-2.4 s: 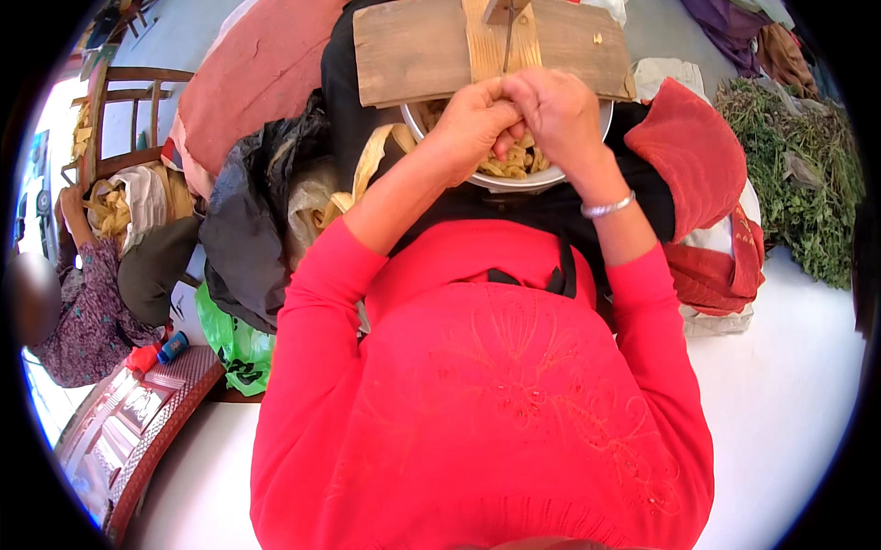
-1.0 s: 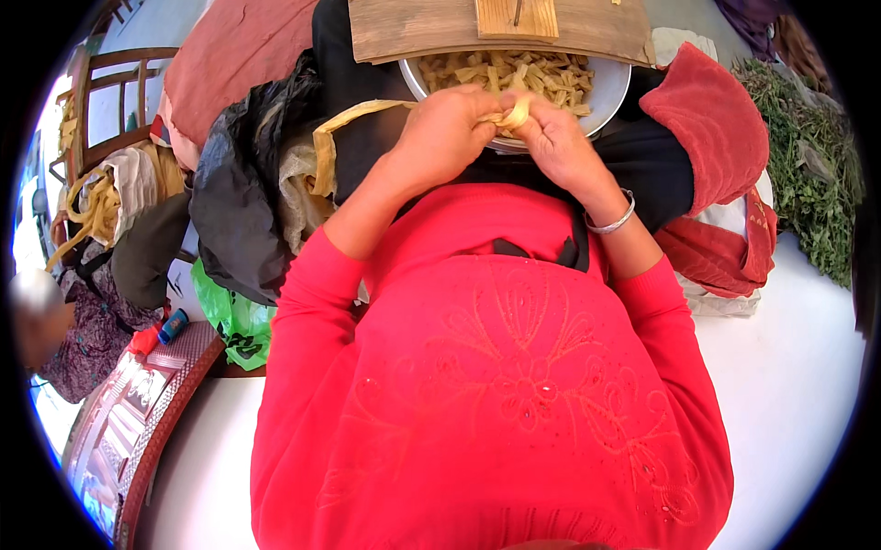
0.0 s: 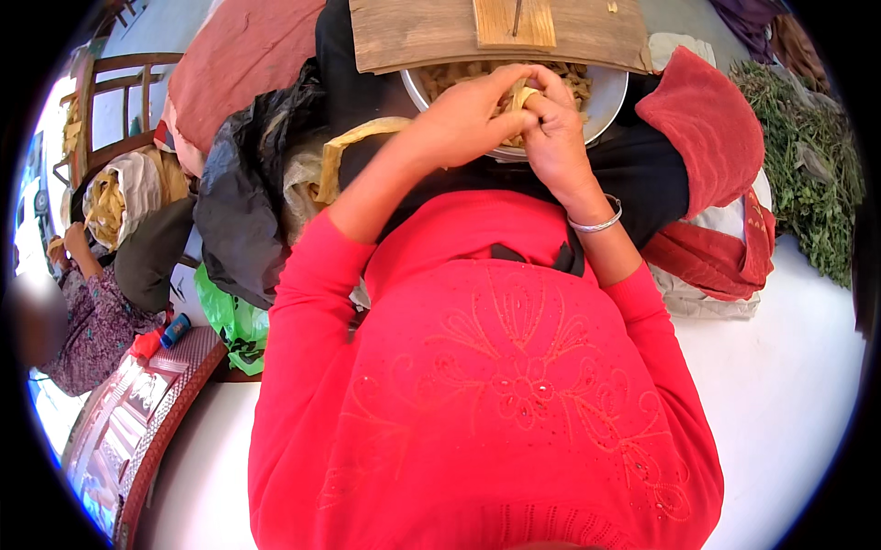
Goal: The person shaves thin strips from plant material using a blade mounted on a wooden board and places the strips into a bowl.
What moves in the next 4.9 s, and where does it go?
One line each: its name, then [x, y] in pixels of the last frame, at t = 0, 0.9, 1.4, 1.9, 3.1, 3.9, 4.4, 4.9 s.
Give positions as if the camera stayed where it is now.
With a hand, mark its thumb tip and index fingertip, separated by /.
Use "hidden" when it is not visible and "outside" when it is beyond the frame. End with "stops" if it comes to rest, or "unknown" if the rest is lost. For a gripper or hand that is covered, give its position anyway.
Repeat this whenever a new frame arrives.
long pale yellow strip: [518, 99] [509, 137] [527, 98] [504, 20] [555, 79] [476, 118] [467, 108] [487, 113]
left hand: [522, 111]/[531, 83] [498, 131]/[485, 148] [514, 93]/[510, 115] [480, 9]/[477, 10] [560, 118]/[567, 84] [464, 130]/[481, 107] [461, 111]/[473, 116] [456, 124]/[465, 111]
right hand: [517, 105]/[508, 96] [543, 145]/[551, 140] [547, 105]/[544, 110] [549, 23]/[546, 19] [536, 68]/[524, 47] [474, 117]/[457, 123] [477, 108]/[477, 103] [527, 102]/[534, 67]

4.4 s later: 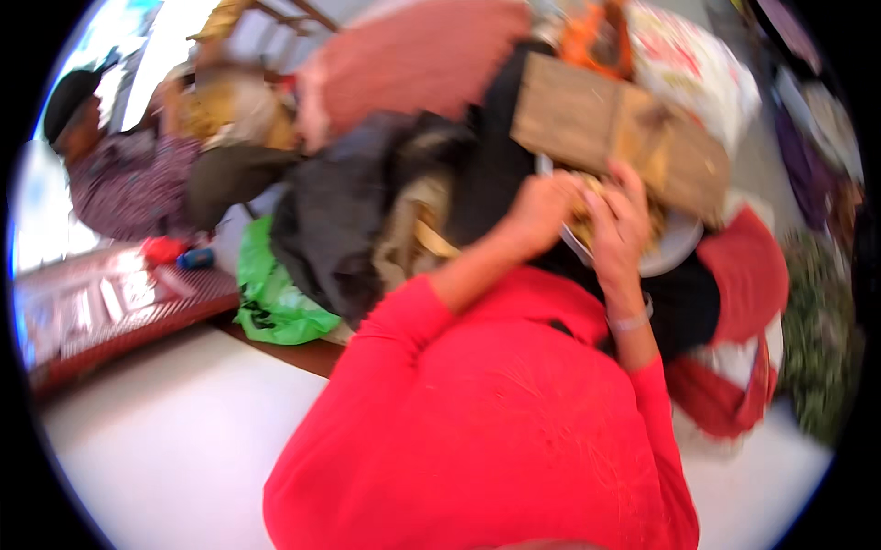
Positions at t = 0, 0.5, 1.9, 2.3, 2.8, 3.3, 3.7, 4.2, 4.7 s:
long pale yellow strip: [584, 190] [596, 199] [631, 130] [618, 161] [508, 263] [680, 188] [635, 204] [636, 199] [613, 204]
left hand: [578, 189]/[583, 197] [570, 198]/[583, 191] [619, 122]/[616, 121] [607, 157]/[607, 160] [498, 213]/[498, 198] [673, 215]/[684, 201] [617, 204]/[634, 191] [639, 206]/[636, 192] [596, 208]/[600, 201]
right hand: [593, 193]/[593, 189] [629, 203]/[640, 178] [659, 143]/[657, 140] [626, 166]/[632, 156] [532, 268]/[540, 267] [680, 181]/[681, 161] [629, 198]/[615, 204] [634, 202]/[630, 192] [645, 202]/[642, 190]

